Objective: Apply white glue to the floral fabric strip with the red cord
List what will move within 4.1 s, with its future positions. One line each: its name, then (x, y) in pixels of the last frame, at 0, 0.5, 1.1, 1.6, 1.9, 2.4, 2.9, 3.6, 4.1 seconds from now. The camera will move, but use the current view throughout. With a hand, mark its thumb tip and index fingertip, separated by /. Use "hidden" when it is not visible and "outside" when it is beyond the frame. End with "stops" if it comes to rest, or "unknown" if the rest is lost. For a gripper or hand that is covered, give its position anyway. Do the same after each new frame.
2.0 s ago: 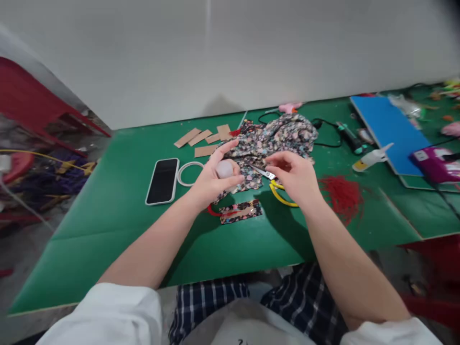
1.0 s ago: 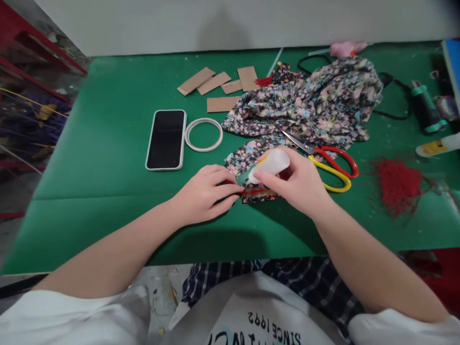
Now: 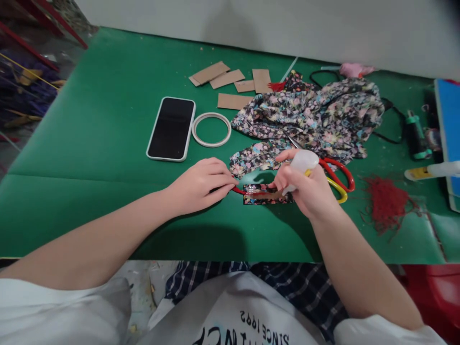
small white glue bottle with yellow label: (302, 167) (296, 173) (301, 174) (305, 153) (325, 170) (321, 170) (316, 169) stops
left hand: (232, 187)/(240, 186) (230, 186)/(239, 185) (230, 187)/(240, 185) (317, 177)/(314, 158) (335, 191)/(328, 172) (323, 197)/(319, 180) (329, 192)/(320, 173) (325, 182)/(321, 164) (330, 186)/(324, 161)
right hand: (285, 164)/(277, 160) (346, 143)/(266, 153) (339, 148)/(287, 169) (357, 168)/(336, 122) (391, 246)/(391, 140) (376, 246)/(376, 160) (351, 199)/(342, 149) (348, 192)/(328, 165) (349, 194)/(327, 170)

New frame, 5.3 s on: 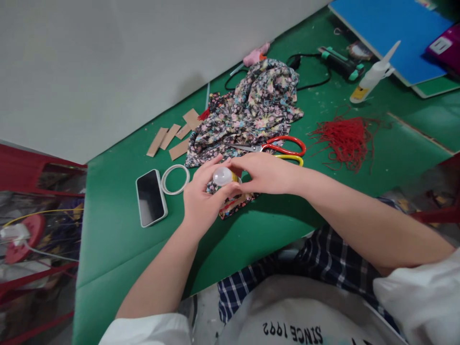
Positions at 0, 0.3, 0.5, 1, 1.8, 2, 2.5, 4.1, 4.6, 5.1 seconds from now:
small white glue bottle with yellow label: (225, 177) (223, 178) (227, 177) (224, 178) (219, 172) (221, 169) (219, 174) (212, 167) stops
left hand: (237, 184)/(231, 162) (229, 180)/(229, 166) (201, 174)/(223, 170) (212, 171)/(214, 164) (227, 187)/(191, 139) (227, 186)/(191, 143) (228, 181)/(220, 156) (221, 174)/(202, 141) (214, 169)/(205, 155) (215, 168)/(206, 157)
right hand: (233, 189)/(229, 178) (231, 193)/(227, 180) (228, 196)/(238, 184) (235, 190)/(230, 189) (229, 191)/(228, 179) (227, 193)/(229, 170) (226, 190)/(225, 180) (239, 139)/(231, 117) (234, 149)/(208, 139) unknown

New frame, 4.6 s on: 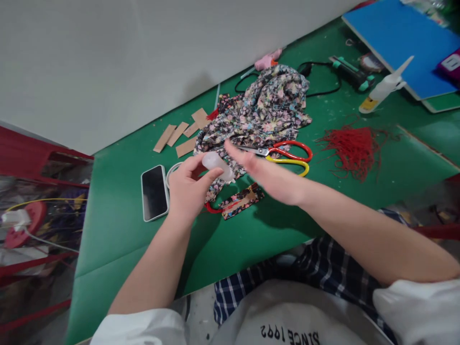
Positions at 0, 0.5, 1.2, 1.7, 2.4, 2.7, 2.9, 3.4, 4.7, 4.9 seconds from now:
small white glue bottle with yellow label: (217, 166) (217, 167) (222, 167) (212, 166) (244, 171) (240, 173) (239, 170) (235, 182) (232, 176) (232, 173)
left hand: (222, 168)/(214, 154) (223, 167)/(214, 156) (219, 170)/(218, 152) (217, 166)/(209, 154) (159, 189)/(142, 176) (164, 187)/(143, 175) (162, 191)/(139, 176) (159, 186)/(132, 178) (160, 228)/(138, 218) (143, 234)/(140, 232)

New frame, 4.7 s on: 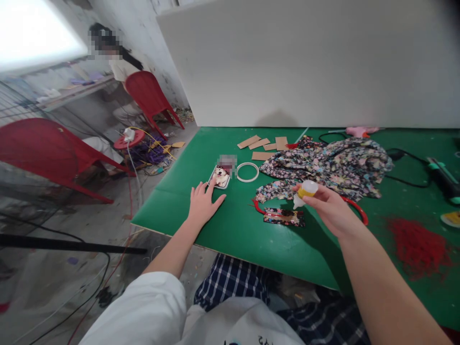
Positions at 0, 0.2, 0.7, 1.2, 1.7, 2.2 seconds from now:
left hand: (222, 194)/(214, 180) (213, 190)/(209, 188) (221, 192)/(217, 180) (214, 189)/(209, 182) (212, 188)/(214, 191) (224, 200)/(223, 201)

